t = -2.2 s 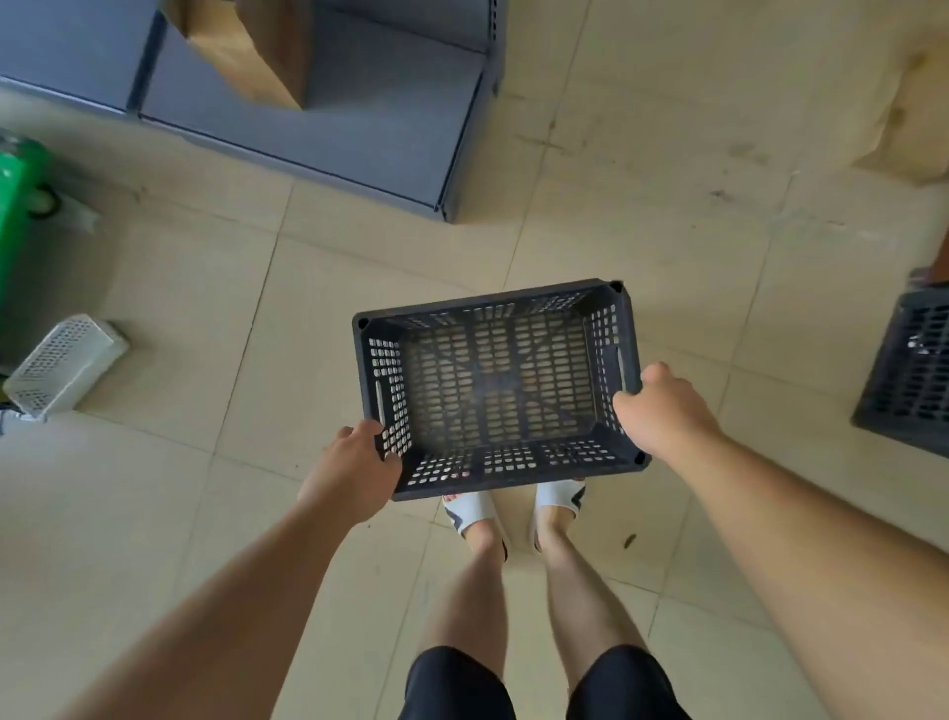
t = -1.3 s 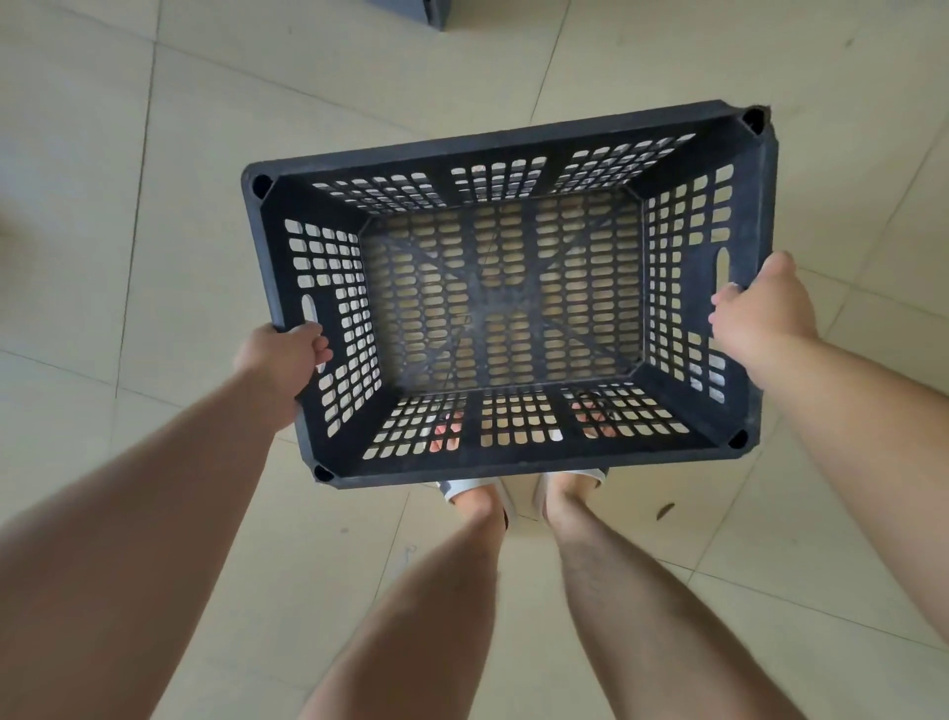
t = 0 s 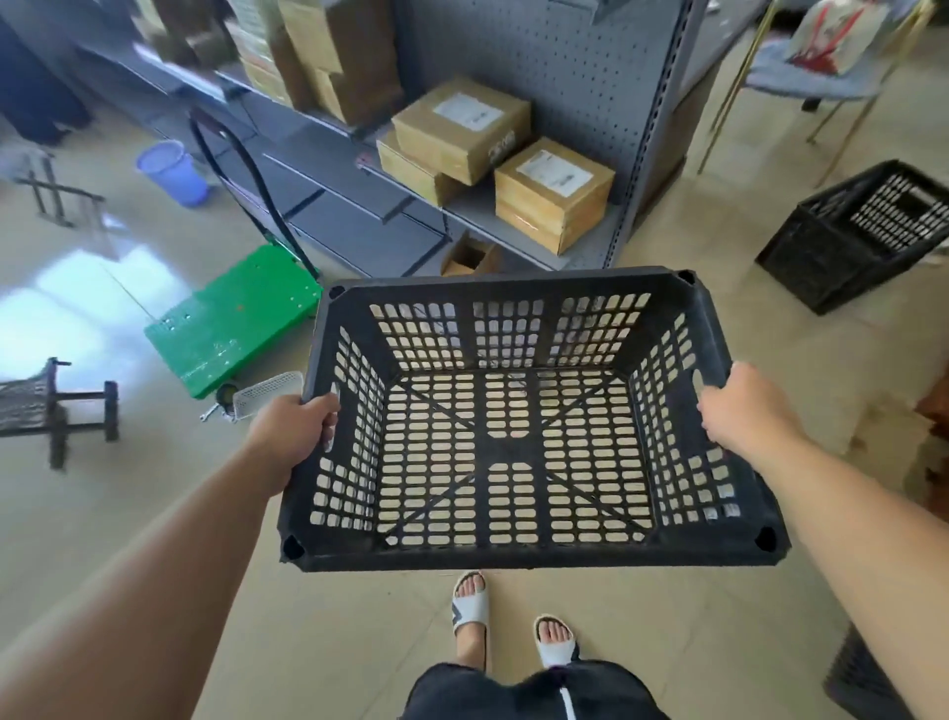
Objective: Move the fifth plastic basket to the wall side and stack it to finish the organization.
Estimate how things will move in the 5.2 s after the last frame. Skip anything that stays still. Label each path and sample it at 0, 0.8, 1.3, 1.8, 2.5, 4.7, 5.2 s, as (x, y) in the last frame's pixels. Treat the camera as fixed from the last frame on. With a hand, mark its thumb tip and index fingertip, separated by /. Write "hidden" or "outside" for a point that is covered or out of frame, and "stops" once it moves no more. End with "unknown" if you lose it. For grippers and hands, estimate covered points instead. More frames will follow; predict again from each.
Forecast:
black plastic basket: (519, 423) outside hidden hidden hidden hidden hidden
left hand: (338, 401)/(336, 425) outside unknown
right hand: (710, 388)/(720, 389) (139, 550)/(176, 489) outside unknown

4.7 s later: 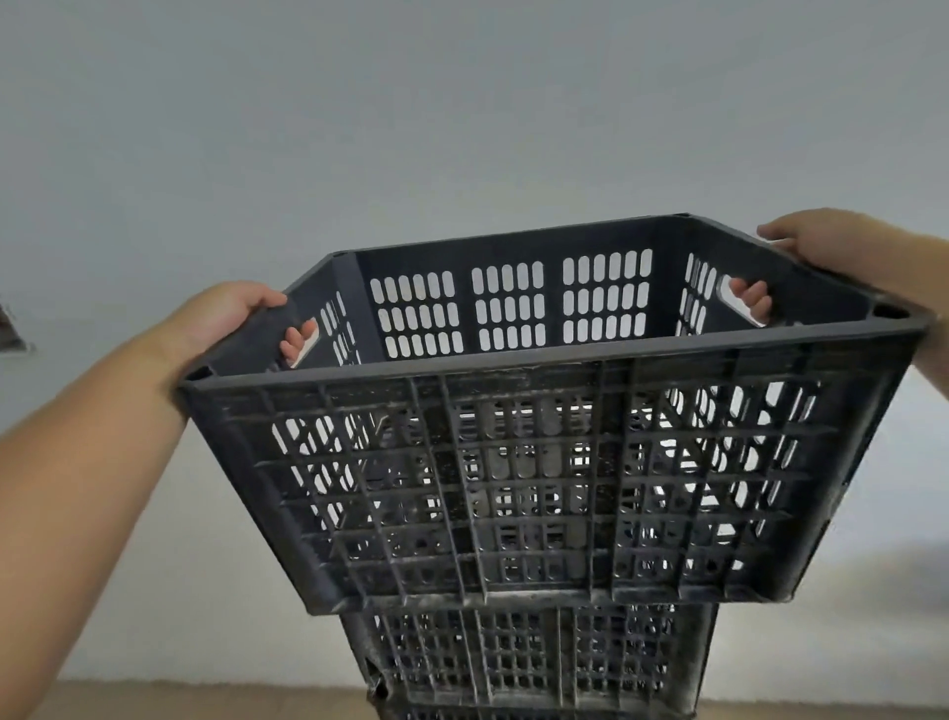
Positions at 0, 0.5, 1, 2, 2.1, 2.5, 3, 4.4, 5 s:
black plastic basket: hidden hidden hidden (499, 418) (496, 420) (498, 425) (501, 431) (473, 441) (498, 423)

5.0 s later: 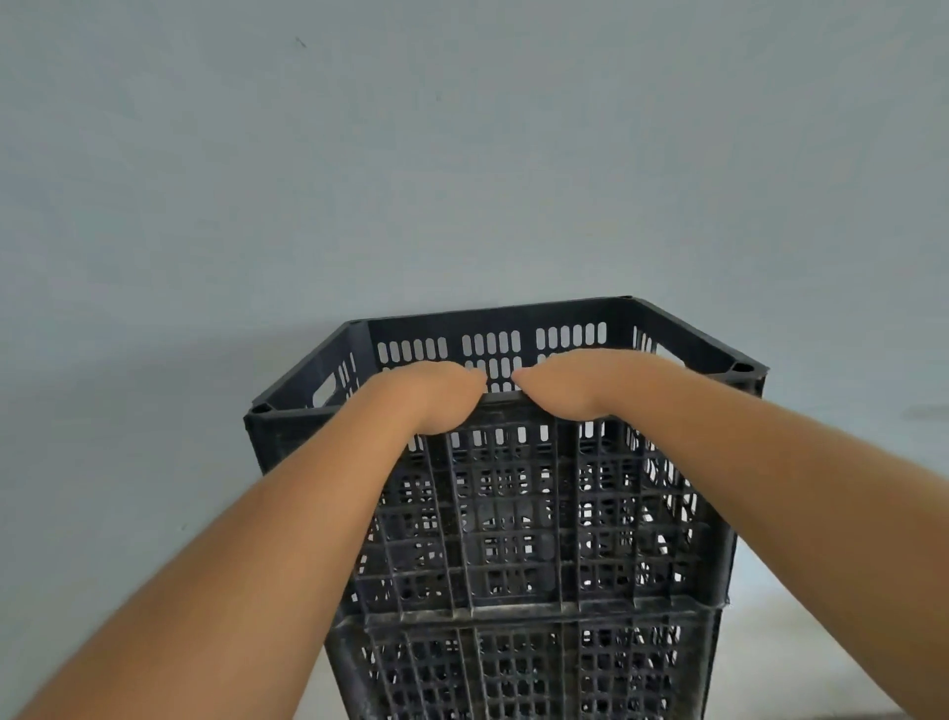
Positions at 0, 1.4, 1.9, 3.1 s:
black plastic basket: (507, 463) (500, 445) (497, 439) (487, 458)
left hand: (445, 386)/(459, 380) (396, 343)/(382, 328) (393, 349)/(383, 334) (469, 352)/(468, 306)
right hand: (539, 375)/(542, 392) (629, 315)/(640, 315) (627, 326)/(637, 313) (496, 324)/(502, 327)

